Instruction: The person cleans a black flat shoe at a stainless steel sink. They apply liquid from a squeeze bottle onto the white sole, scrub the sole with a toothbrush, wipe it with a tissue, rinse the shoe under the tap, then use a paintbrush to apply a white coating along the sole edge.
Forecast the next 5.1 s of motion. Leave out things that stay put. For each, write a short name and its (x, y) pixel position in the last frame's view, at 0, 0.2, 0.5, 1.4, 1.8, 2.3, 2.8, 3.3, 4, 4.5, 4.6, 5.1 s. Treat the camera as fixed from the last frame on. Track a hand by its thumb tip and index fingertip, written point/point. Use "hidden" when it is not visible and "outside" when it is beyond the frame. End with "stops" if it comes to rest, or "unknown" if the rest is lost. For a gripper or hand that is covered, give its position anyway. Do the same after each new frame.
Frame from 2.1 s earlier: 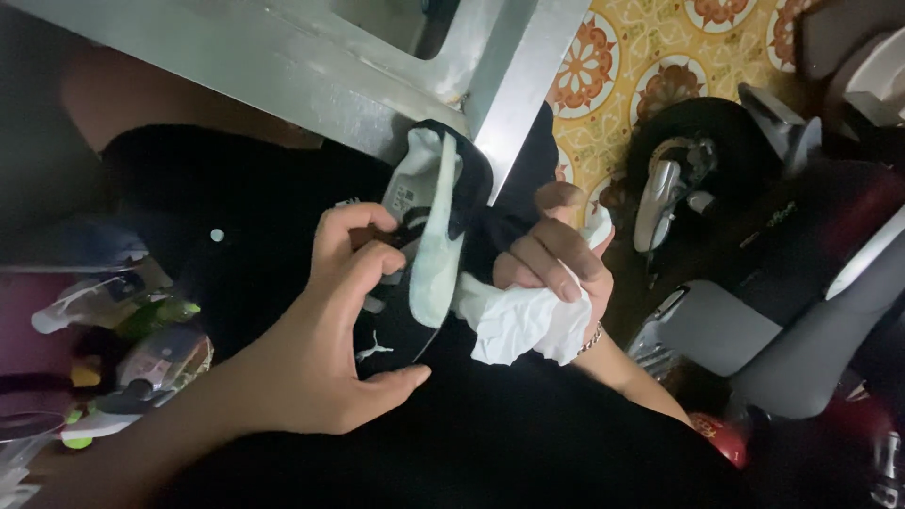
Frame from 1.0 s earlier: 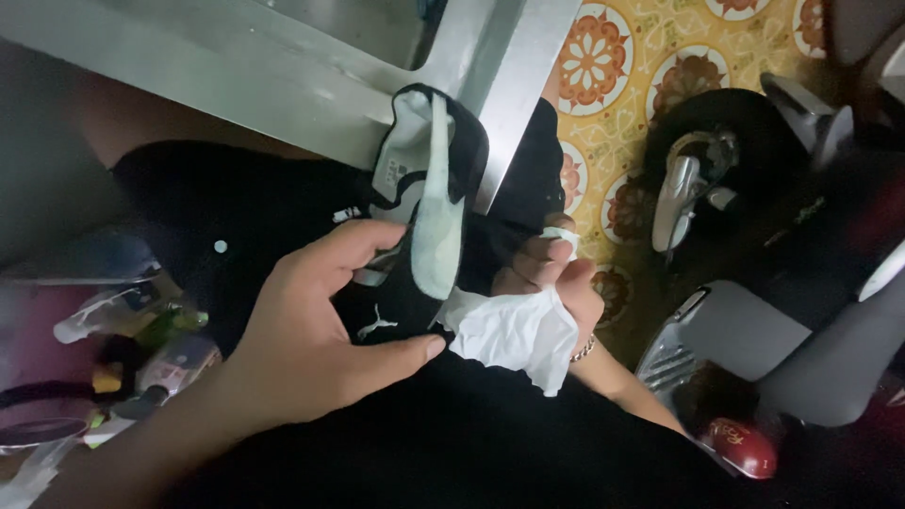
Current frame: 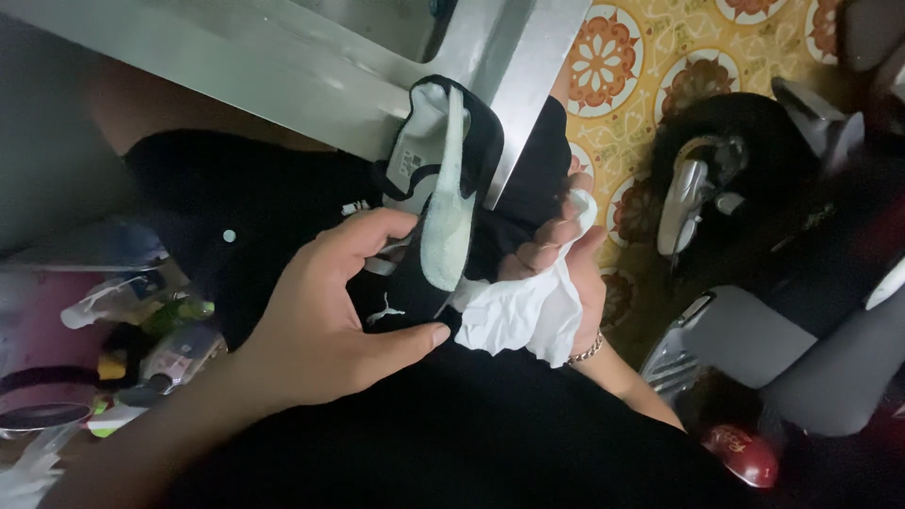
black flat shoe with white stripe: (436, 212) (436, 214) (429, 218) (418, 246) (424, 246) stops
white tissue with twisted tip: (526, 308) (529, 302) (531, 269) (481, 280) (485, 285) (481, 280) (477, 283) (486, 281) (478, 299) stops
left hand: (439, 333)/(441, 241) (434, 332)/(438, 244) (438, 338)/(439, 244) (442, 359)/(437, 322) (449, 349)/(433, 310) (450, 349)/(437, 305) (451, 351)/(437, 303) (438, 296)/(430, 304) (429, 290)/(423, 305) (430, 287)/(415, 308) stops
right hand: (608, 233)/(570, 214) (612, 232)/(587, 206) (580, 230)/(572, 212) (468, 281)/(471, 280) (469, 291)/(466, 300) (486, 272)/(470, 278) (487, 280)/(468, 280) (477, 296)/(468, 299) (477, 307)/(461, 308) (464, 312)/(455, 309) (471, 326)/(461, 321) (467, 313)/(456, 312)

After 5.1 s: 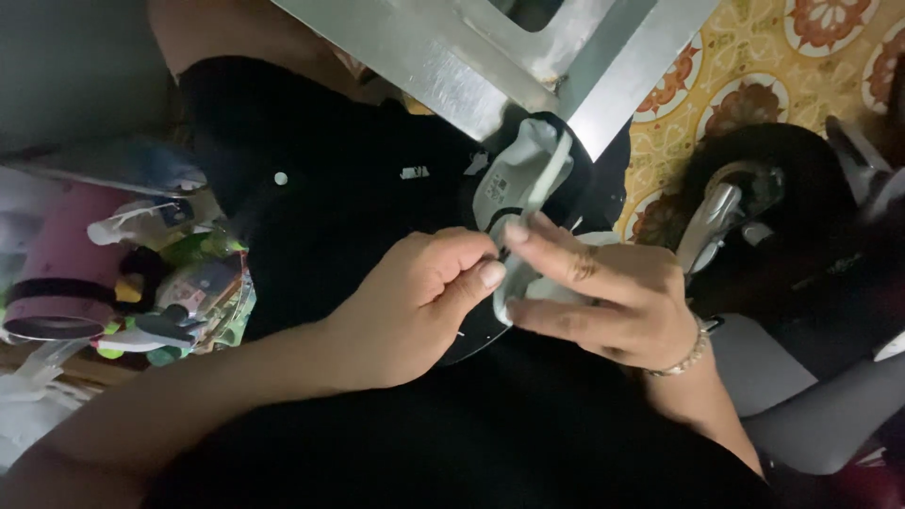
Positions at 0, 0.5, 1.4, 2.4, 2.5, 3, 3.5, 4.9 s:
black flat shoe with white stripe: (515, 229) (513, 228) (522, 208) (551, 122) (559, 114) (584, 109) (584, 109) (519, 158)
white tissue with twisted tip: (552, 290) (550, 286) (639, 274) (613, 313) (612, 310) (628, 326) (614, 276) (803, 99)
left hand: (499, 267)/(477, 284) (497, 265)/(479, 283) (488, 250)/(486, 246) (559, 233)/(566, 182) (571, 230)/(577, 192) (675, 261)/(701, 228) (684, 123)/(694, 104) (541, 201)/(526, 110)
right hand: (535, 302)/(525, 299) (539, 307)/(527, 301) (714, 282)/(714, 260) (661, 234)/(651, 228) (656, 234)/(649, 228) (644, 260)/(618, 269) (666, 214)/(662, 209) (903, 28)/outside

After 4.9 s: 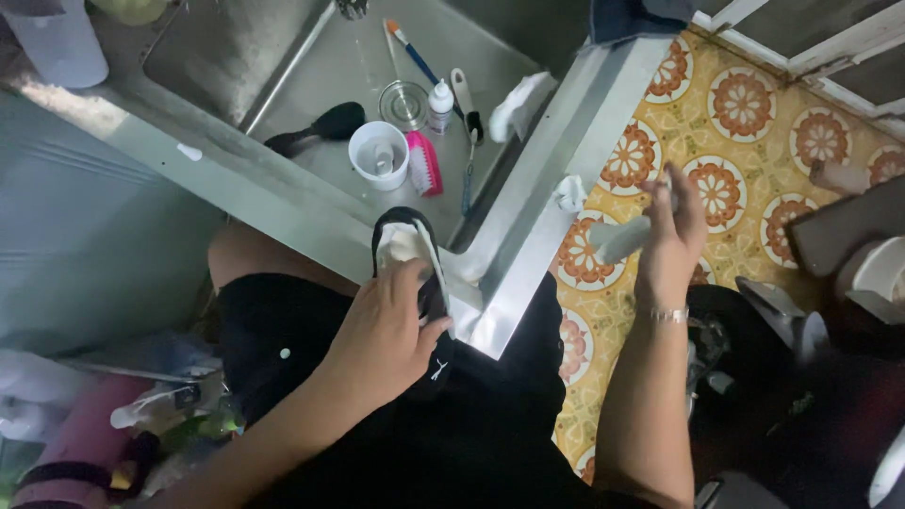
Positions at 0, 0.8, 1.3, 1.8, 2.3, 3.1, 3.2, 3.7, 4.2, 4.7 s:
black flat shoe with white stripe: (416, 294) (427, 304) (381, 301) (353, 289) (384, 301) (410, 314) (412, 315) (413, 336) (420, 339) (426, 351)
white tissue with twisted tip: (622, 236) (541, 294) (509, 160) (590, 167) (664, 173) (588, 286) (562, 304) (497, 325) (479, 369) (461, 367)
loose white tissue sheet: (520, 106) (520, 106) (520, 106) (525, 127) (625, 95) (611, 121) (611, 121) hidden hidden hidden
left hand: (444, 321)/(421, 267) (438, 339)/(433, 267) (398, 340)/(383, 279) (372, 340)/(352, 278) (400, 347)/(388, 283) (432, 357)/(424, 318) (433, 361)/(425, 326) (425, 391)/(413, 354) (443, 425)/(446, 371) (440, 421)/(451, 372)
right hand: (650, 193)/(670, 167) (533, 285)/(545, 244) (505, 165)/(503, 119) (488, 151)/(497, 147) (651, 129)/(662, 124) (610, 265)/(619, 242) (585, 281)/(598, 257) (544, 335)/(525, 295) (479, 371)/(491, 353) (462, 359)/(466, 353)

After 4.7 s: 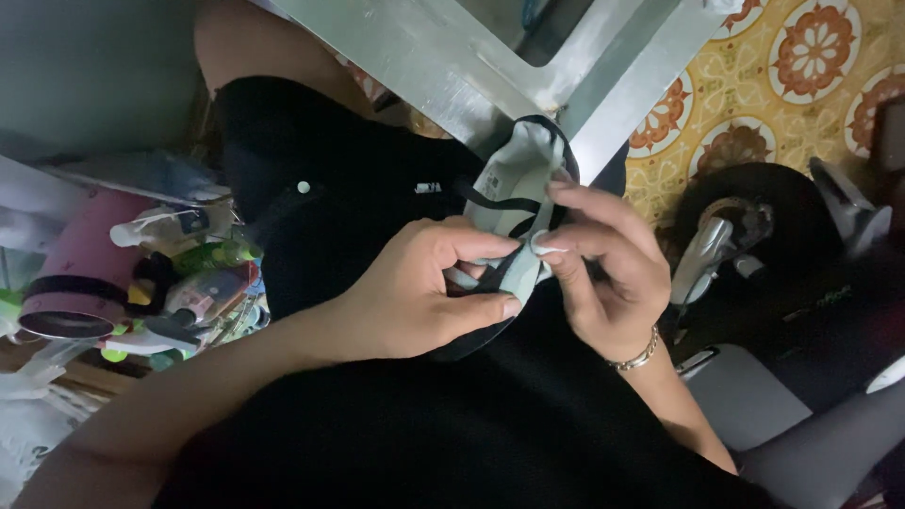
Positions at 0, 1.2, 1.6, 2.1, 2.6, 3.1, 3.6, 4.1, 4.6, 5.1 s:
white tissue with twisted tip: (543, 254) (549, 273) (555, 257) (664, 268) (675, 297) (609, 260) (543, 260) (538, 262) (530, 269) (557, 278)
left hand: (510, 314)/(525, 258) (507, 323)/(518, 270) (506, 321)/(518, 266) (508, 301)/(513, 246) (513, 299)/(518, 244) (515, 292)/(519, 253) (522, 281)/(528, 250) (513, 272)/(508, 280) (506, 250)/(485, 271) (503, 245)/(493, 266)
right hand: (545, 245)/(553, 239) (539, 259)/(540, 256) (539, 251)/(543, 246) (714, 226)/(695, 220) (717, 242)/(718, 247) (652, 238)/(634, 230) (546, 249)/(554, 241) (544, 235)/(550, 238) (533, 252)/(531, 256) (546, 271)/(551, 268)

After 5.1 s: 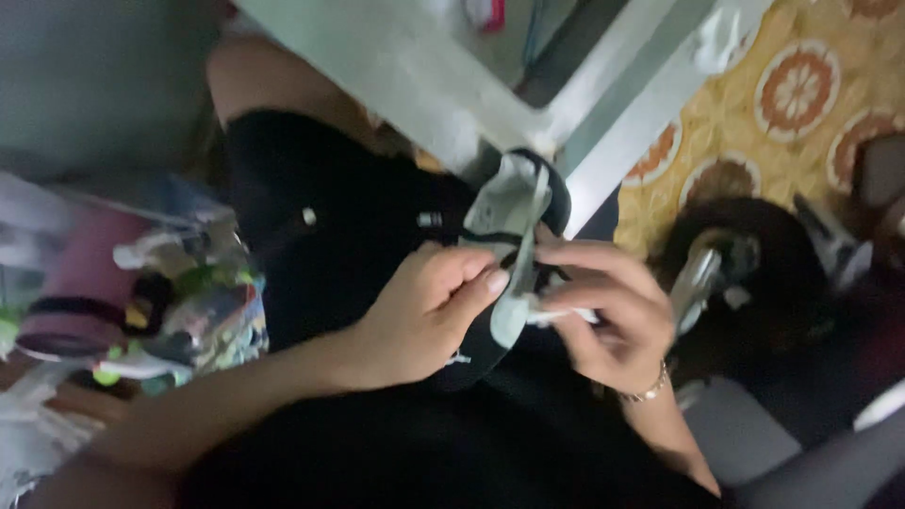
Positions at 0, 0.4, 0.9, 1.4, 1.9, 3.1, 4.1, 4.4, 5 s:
black flat shoe with white stripe: (502, 262) (395, 45) outside outside outside (496, 194) (498, 199) stops
white tissue with twisted tip: (554, 311) (589, 46) (529, 39) stops
blue and white toothbrush: (534, 31) (534, 31) (584, 7) outside outside (627, 226) (638, 226) (637, 225) (634, 241)
left hand: (503, 277)/(493, 296) (395, 66)/(401, 94) outside outside outside (484, 286)/(496, 227) (488, 288)/(503, 243) (490, 289)/(506, 243) (505, 286)/(511, 249)
right hand: (543, 303)/(548, 300) (589, 44)/(585, 20) (563, 23)/(578, 33) outside outside (579, 217)/(604, 209) (548, 223)/(586, 224) (554, 219)/(594, 223) (558, 217)/(596, 224)

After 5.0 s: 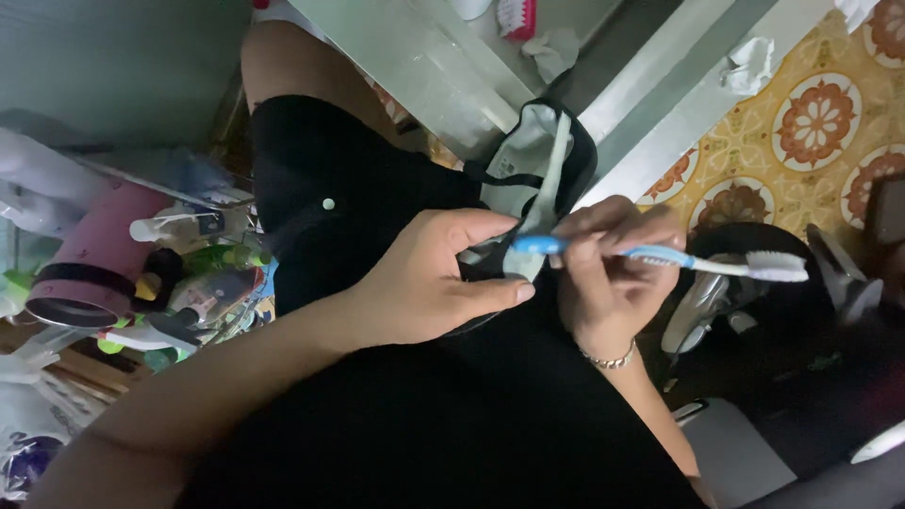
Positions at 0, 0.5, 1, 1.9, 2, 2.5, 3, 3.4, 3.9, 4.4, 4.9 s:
black flat shoe with white stripe: (526, 209) (527, 211) (527, 211) (520, 212) (523, 213) (524, 205) (521, 203) (519, 205) (518, 204) (513, 204) (484, 138)
blue and white toothbrush: (659, 256) (658, 252) (660, 252) (667, 234) (670, 234) (678, 229) (677, 222) (675, 224) (674, 220) (673, 217) outside
left hand: (526, 293)/(533, 257) (526, 295)/(535, 256) (529, 296)/(534, 249) (526, 300)/(531, 247) (527, 298)/(533, 242) (521, 295)/(540, 235) (519, 295)/(536, 228) (517, 295)/(534, 238) (515, 293)/(529, 228) (512, 292)/(528, 229) (487, 246)/(493, 180)
right hand: (582, 227)/(619, 237) (581, 230)/(615, 239) (581, 233)/(620, 243) (612, 226)/(633, 232) (633, 212)/(644, 214) (600, 215)/(632, 219) (593, 210)/(630, 212) (585, 217)/(620, 223) (586, 213)/(619, 221) (580, 214)/(615, 217) outside

